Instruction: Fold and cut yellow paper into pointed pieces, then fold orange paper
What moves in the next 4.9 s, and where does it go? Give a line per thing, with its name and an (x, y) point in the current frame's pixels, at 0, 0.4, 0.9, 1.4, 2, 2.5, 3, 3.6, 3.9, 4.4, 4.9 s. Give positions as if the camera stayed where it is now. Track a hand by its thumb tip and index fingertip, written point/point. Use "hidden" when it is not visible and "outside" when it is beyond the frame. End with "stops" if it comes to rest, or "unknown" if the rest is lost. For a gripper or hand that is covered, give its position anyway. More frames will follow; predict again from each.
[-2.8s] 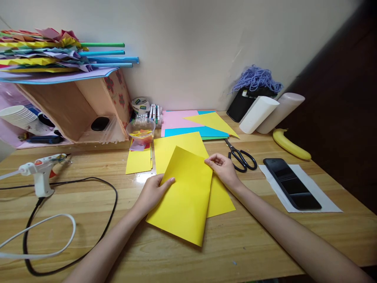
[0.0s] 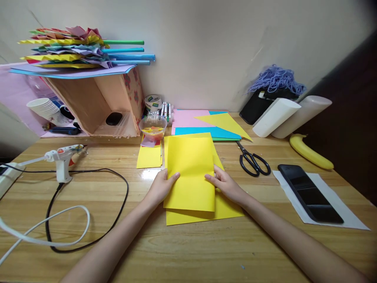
yellow paper sheet: (190, 174) (190, 171) (187, 164) (184, 162) (184, 161) (190, 167) (213, 145) (197, 152) (197, 152) (204, 153) (196, 150)
left hand: (181, 174)/(182, 170) (179, 171)/(180, 169) (176, 167)/(176, 165) (175, 165)/(174, 164) (173, 164)/(173, 163) (177, 168)/(177, 166) (190, 174)/(192, 179) (197, 185)/(194, 199) (195, 183)/(193, 197) (198, 187)/(194, 201) (189, 181)/(185, 193)
right hand: (206, 175)/(199, 166) (204, 179)/(202, 178) (205, 177)/(207, 184) (205, 191)/(206, 188) (205, 191)/(207, 187) (205, 186)/(205, 188) (209, 170)/(213, 188) (222, 156)/(217, 173) (228, 154)/(227, 165) (202, 186)/(201, 187) (223, 162)/(223, 163)

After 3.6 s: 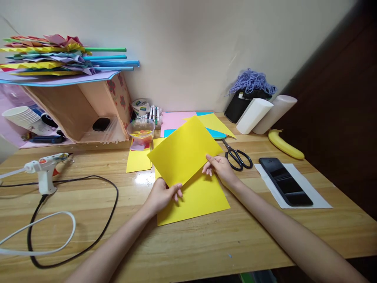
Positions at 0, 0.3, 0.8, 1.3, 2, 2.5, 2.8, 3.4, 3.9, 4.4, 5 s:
yellow paper sheet: (184, 153) (184, 152) (191, 153) (183, 150) (191, 156) (191, 153) (195, 148) (190, 152) (193, 150) (177, 161) (181, 159)
left hand: (185, 183)/(183, 197) (183, 182)/(181, 196) (186, 186)/(183, 199) (178, 181)/(174, 193) (173, 181)/(173, 182) (168, 175)/(165, 177) (156, 166)/(154, 167) (165, 173)/(164, 176) (151, 163)/(151, 165) (160, 166)/(158, 171) (165, 173)/(161, 159)
right hand: (206, 155)/(204, 171) (212, 153)/(212, 163) (190, 185)/(189, 186) (208, 160)/(209, 162) (208, 164)/(205, 158) (205, 165)/(204, 158) (208, 161)/(208, 155) (204, 165)/(203, 157) (205, 163)/(206, 155) (204, 164)/(199, 166) (202, 169)/(204, 173)

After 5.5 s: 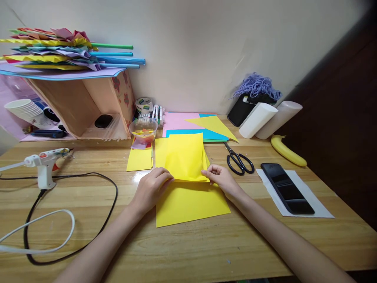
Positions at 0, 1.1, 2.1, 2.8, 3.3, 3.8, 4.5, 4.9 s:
yellow paper sheet: (185, 159) (179, 179) (173, 194) (174, 196) (176, 191) (177, 186) (177, 177) (178, 175)
left hand: (171, 180)/(172, 181) (129, 155)/(122, 150) (165, 173)/(168, 161) (166, 172)/(168, 159) (163, 170)/(166, 158) (167, 176)/(169, 161) (167, 176)/(167, 160) (170, 180)/(171, 164)
right hand: (202, 170)/(208, 176) (217, 177)/(206, 166) (205, 164)/(207, 159) (205, 172)/(204, 167) (207, 168)/(208, 167) (207, 164)/(206, 163) stops

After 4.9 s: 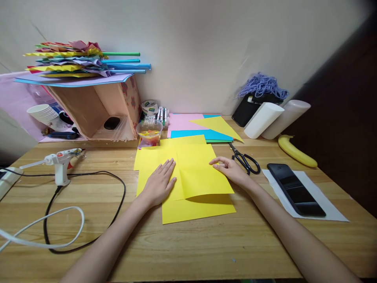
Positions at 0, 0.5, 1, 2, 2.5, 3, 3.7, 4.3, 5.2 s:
yellow paper sheet: (183, 175) (183, 173) (185, 174) (174, 173) (175, 175) (180, 175) (180, 173) (210, 148) (234, 146)
yellow paper sheet: (193, 178) (193, 178) (193, 178) (193, 178) (193, 178) (193, 178) (193, 178) (193, 178) (190, 168)
right hand: (213, 165)/(211, 165) (218, 175)/(212, 170) (228, 182)/(221, 178) (206, 176)/(200, 171) (205, 178)/(198, 173) (204, 178)/(198, 173) (204, 172)/(202, 162) (225, 157)/(223, 150) (244, 150)/(243, 140)

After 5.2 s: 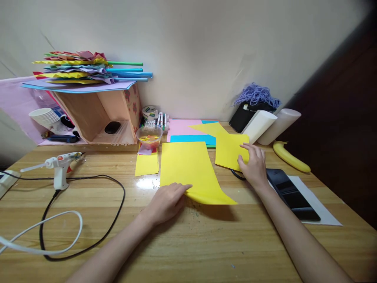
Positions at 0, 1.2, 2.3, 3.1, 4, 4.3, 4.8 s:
yellow paper sheet: (190, 172) (195, 191) (194, 190) (191, 192) (190, 192) (189, 192) (187, 193)
left hand: (181, 195)/(191, 187) (178, 180)/(184, 176) (178, 179)/(180, 180) (175, 179)/(179, 177) (175, 178)/(179, 178) (176, 178)/(178, 178) (173, 177)/(176, 179)
right hand: (241, 156)/(240, 146) (212, 168)/(204, 167) (203, 181)/(198, 174) (200, 185)/(195, 175) (200, 186)/(195, 176) (200, 184)/(195, 177) (199, 183)/(195, 181)

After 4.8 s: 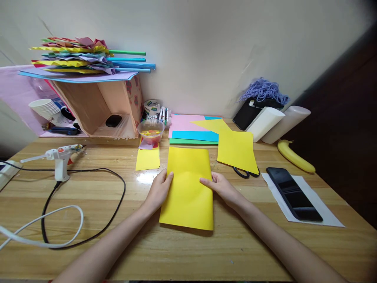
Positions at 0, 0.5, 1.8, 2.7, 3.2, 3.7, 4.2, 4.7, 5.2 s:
yellow paper sheet: (188, 189) (187, 188) (187, 190) (188, 190) (189, 193) (190, 194) (181, 181) stops
left hand: (174, 173)/(177, 174) (174, 172)/(175, 176) (174, 172)/(174, 178) (174, 173)/(174, 179) (177, 174)/(175, 182) (177, 174)/(178, 181) (168, 166)/(167, 174) (167, 166)/(164, 174) (167, 166)/(163, 174)
right hand: (201, 179)/(196, 177) (200, 180)/(195, 176) (207, 168)/(205, 173) (210, 166)/(210, 161) (213, 164)/(218, 164) (214, 164)/(219, 165) (196, 163)/(198, 156) (198, 160)/(197, 159) (201, 158)/(199, 161)

